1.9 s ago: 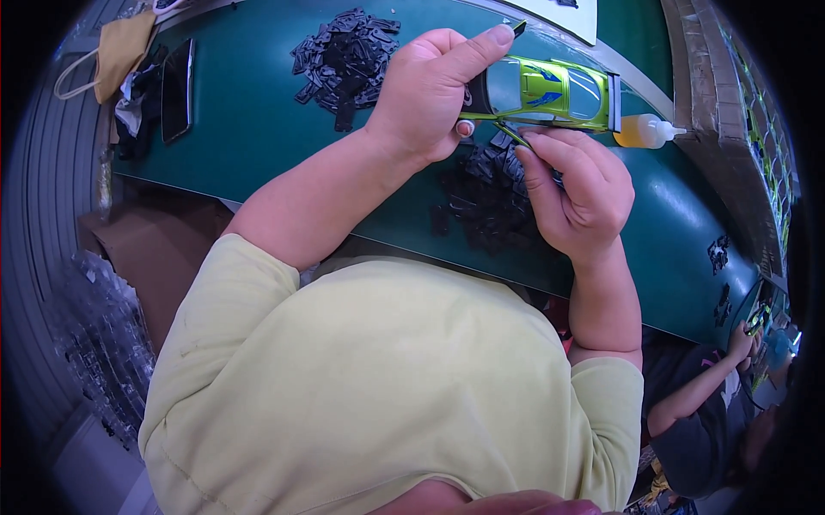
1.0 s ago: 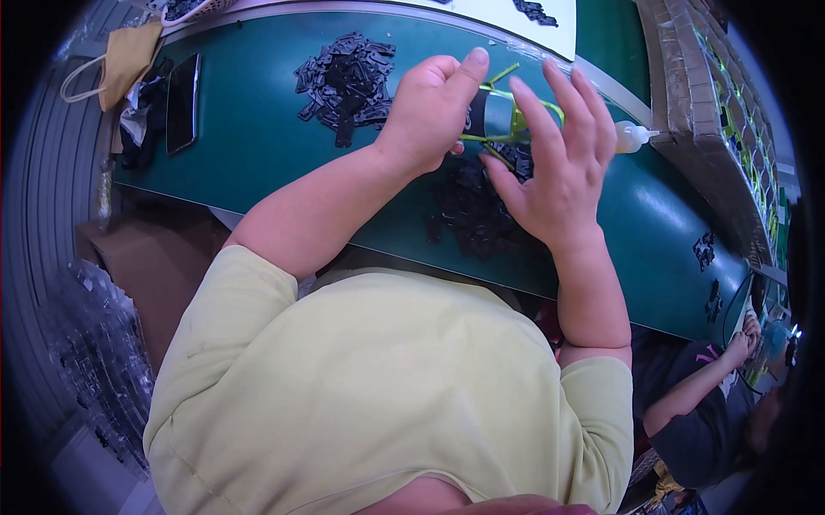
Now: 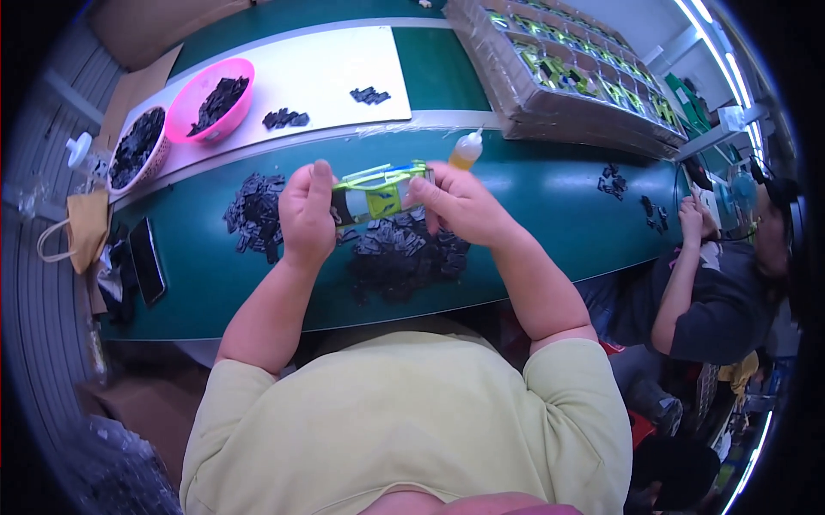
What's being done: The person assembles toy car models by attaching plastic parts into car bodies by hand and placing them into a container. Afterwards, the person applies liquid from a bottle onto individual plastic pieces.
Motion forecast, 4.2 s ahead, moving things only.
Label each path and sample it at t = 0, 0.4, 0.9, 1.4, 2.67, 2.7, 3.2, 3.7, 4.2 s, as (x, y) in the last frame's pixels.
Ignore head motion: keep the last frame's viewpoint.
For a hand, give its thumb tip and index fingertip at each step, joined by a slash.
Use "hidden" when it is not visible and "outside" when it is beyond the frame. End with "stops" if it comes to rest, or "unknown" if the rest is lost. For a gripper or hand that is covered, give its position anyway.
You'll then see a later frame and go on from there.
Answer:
green toy car body: (379, 196) (596, 83) (588, 84) hidden hidden hidden hidden hidden hidden
green toy car body: hidden hidden hidden hidden (410, 197) (388, 220) (306, 281) stops
small black plastic piece: hidden hidden hidden hidden hidden hidden (387, 94) (391, 102) (395, 110)
left hand: (317, 169)/(332, 185) (352, 186)/(351, 165) (343, 180)/(345, 172) (358, 180)/(356, 174) (393, 226)/(363, 164) (397, 240)/(372, 171) (311, 302)/(297, 261) (290, 283)/(283, 262) (284, 278)/(285, 267)
right hand: (411, 184)/(413, 169) (606, 110)/(611, 106) (601, 75)/(594, 74) (618, 93)/(623, 96) (471, 179)/(461, 160) (434, 215)/(422, 202) (376, 101)/(395, 88) (381, 108)/(403, 102) (400, 110)/(406, 110)

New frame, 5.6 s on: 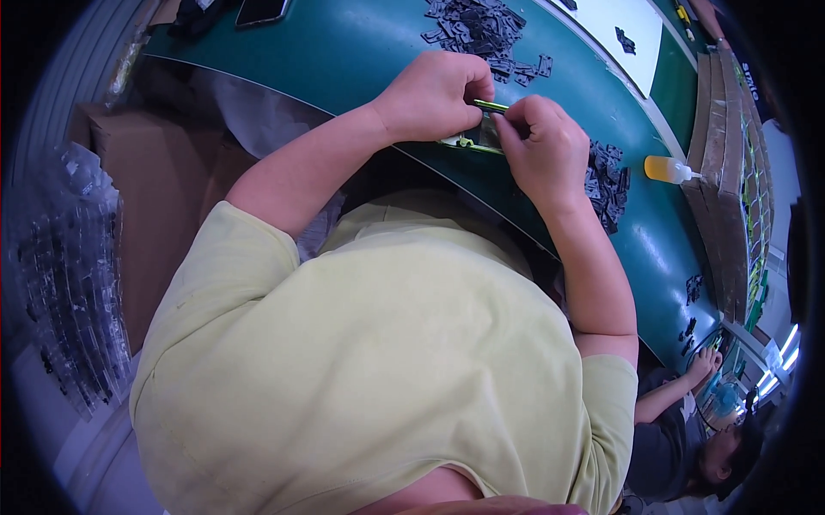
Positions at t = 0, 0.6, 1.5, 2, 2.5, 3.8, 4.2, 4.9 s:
small black plastic piece: hidden hidden hidden (564, 4) (569, 11) (488, 143) (487, 143) (611, 46)
left hand: (475, 110)/(481, 97) (474, 106)/(476, 93) (472, 117)/(466, 108) (471, 145)/(476, 92) (467, 145)/(477, 93) (464, 139)/(491, 98) (466, 140)/(493, 98) (460, 142)/(482, 97)
right hand: (504, 119)/(511, 117) (500, 117)/(511, 115) (499, 132)/(505, 123) (570, 7)/(577, 12) (568, 15)/(577, 17) (511, 146)/(501, 138) (514, 147)/(500, 138) (617, 45)/(615, 43)

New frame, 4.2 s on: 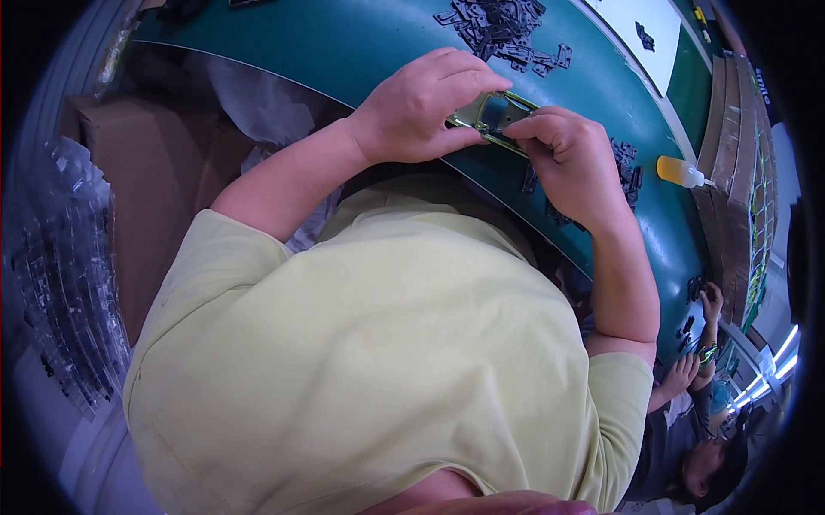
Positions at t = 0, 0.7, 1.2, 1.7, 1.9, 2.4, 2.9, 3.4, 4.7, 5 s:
green toy car body: (495, 117) (507, 115) (508, 114) (501, 115) (500, 118) (498, 111) (496, 110) (504, 113) (620, 108) (613, 174)
small black plastic piece: (499, 133) (629, 39) (626, 33) (623, 26) stops
small black plastic piece: hidden outside outside (510, 130) (502, 132) (492, 125) hidden hidden hidden hidden
left hand: (477, 129)/(509, 87) (471, 130)/(497, 85) (470, 130)/(495, 84) (472, 126)/(504, 87) (472, 126)/(504, 90) (470, 122)/(491, 102) (480, 132)/(487, 125) (484, 132)/(487, 122) (640, 55)/(613, 54) (636, 107)/(597, 125)
right hand: (527, 139)/(513, 129) (636, 39)/(633, 37) (586, 1)/(594, 8) (531, 134)/(530, 127) (524, 139)/(522, 132) (521, 132)/(512, 123) (519, 139)/(518, 121) (508, 144)/(516, 138) (648, 113)/(642, 103) (644, 143)/(645, 134)

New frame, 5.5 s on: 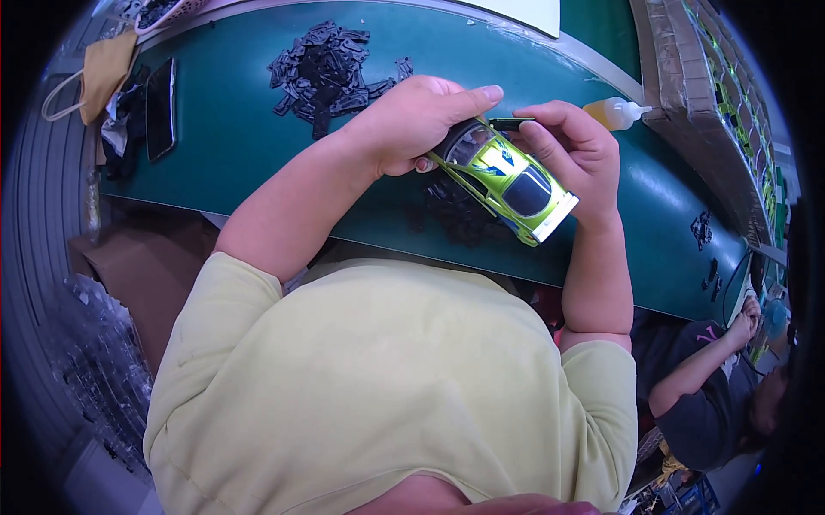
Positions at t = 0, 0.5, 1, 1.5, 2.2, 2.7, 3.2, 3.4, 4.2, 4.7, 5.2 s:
green toy car body: (500, 175) (491, 185) (492, 89) (490, 99) (495, 99) (498, 106) (500, 109) (504, 106) (487, 94) (482, 102) (487, 92)
left hand: (498, 91)/(475, 130) (497, 104)/(475, 137) (457, 38)/(458, 72) (462, 45)/(446, 73) (461, 41)/(441, 72) (466, 48)/(447, 78) (475, 57)/(446, 79) (488, 65)/(451, 83) (462, 52)/(444, 70) (461, 57)/(443, 79) (456, 44)/(449, 74)
right hand: (523, 129)/(521, 119) (499, 142)/(500, 132) (505, 132)/(514, 120) (485, 136)/(491, 130) (486, 143)/(496, 139) (475, 144)/(481, 135) (493, 134)/(478, 157) (493, 133)/(482, 155) (482, 138)/(492, 127) (478, 143)/(491, 135) (499, 144)/(518, 110)

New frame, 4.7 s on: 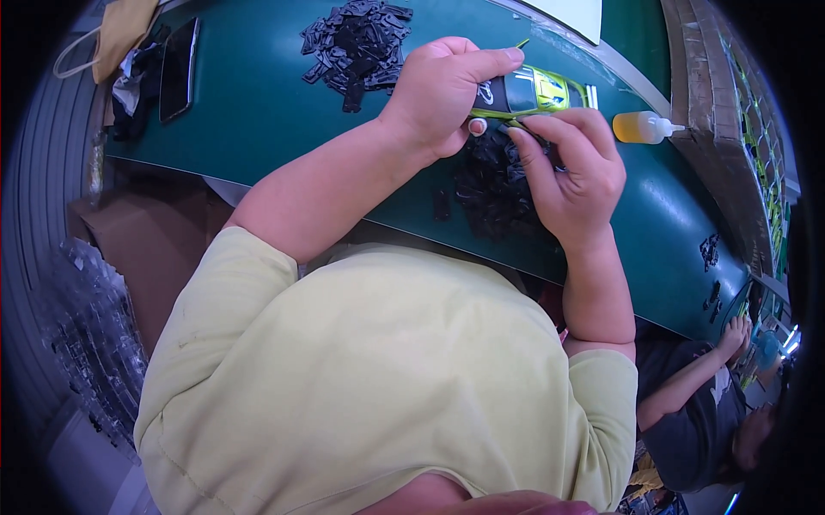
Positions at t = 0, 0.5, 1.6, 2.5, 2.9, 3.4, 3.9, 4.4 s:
green toy car body: (528, 97) (535, 87) (540, 119) hidden hidden hidden hidden hidden
squeeze bottle of yellow liquid: (642, 127) (642, 127) (642, 127) (642, 127) (642, 127) (641, 109) (657, 128) (655, 130)
left hand: (512, 48)/(491, 67) (511, 34)/(499, 63) (469, 39)/(481, 61) (469, 20)/(471, 27) (449, 154)/(431, 67) (548, 207)/(558, 114) outside outside
right hand: (519, 137)/(533, 130) (539, 141)/(565, 110) (601, 141)/(596, 116) (769, 205)/(770, 207) (704, 211)/(708, 197) (608, 98)/(626, 99) (636, 106)/(636, 103) (626, 113)/(629, 112)

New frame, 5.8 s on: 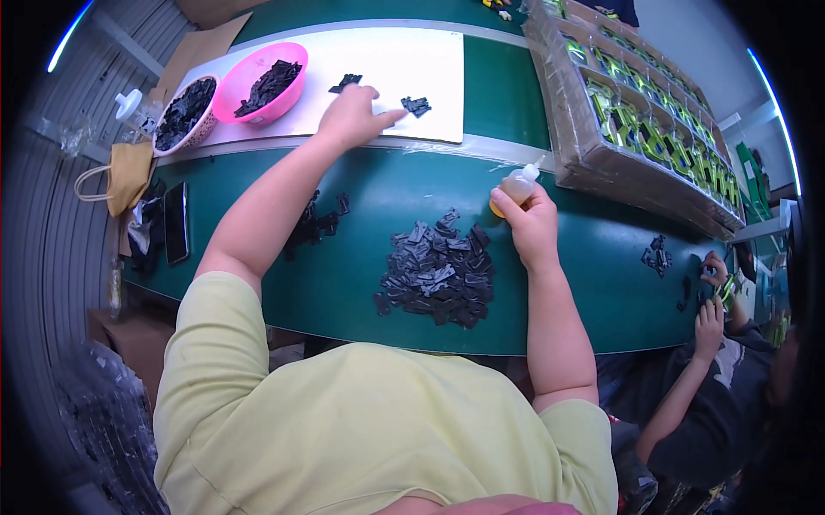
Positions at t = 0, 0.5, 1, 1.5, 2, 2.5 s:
squeeze bottle of yellow liquid: (514, 189) (514, 192) (538, 186) (513, 193) (511, 197) (475, 212)
left hand: (396, 111)/(373, 96) (432, 95)/(416, 83) (456, 207)/(444, 193) (441, 198)/(438, 190) (435, 226)/(441, 213) (438, 233)/(440, 221)
right hand: (494, 191)/(504, 186) (494, 194)/(503, 188) (537, 172)/(531, 163) (528, 181)/(526, 169) (560, 177)/(520, 174) (480, 212)/(497, 200)

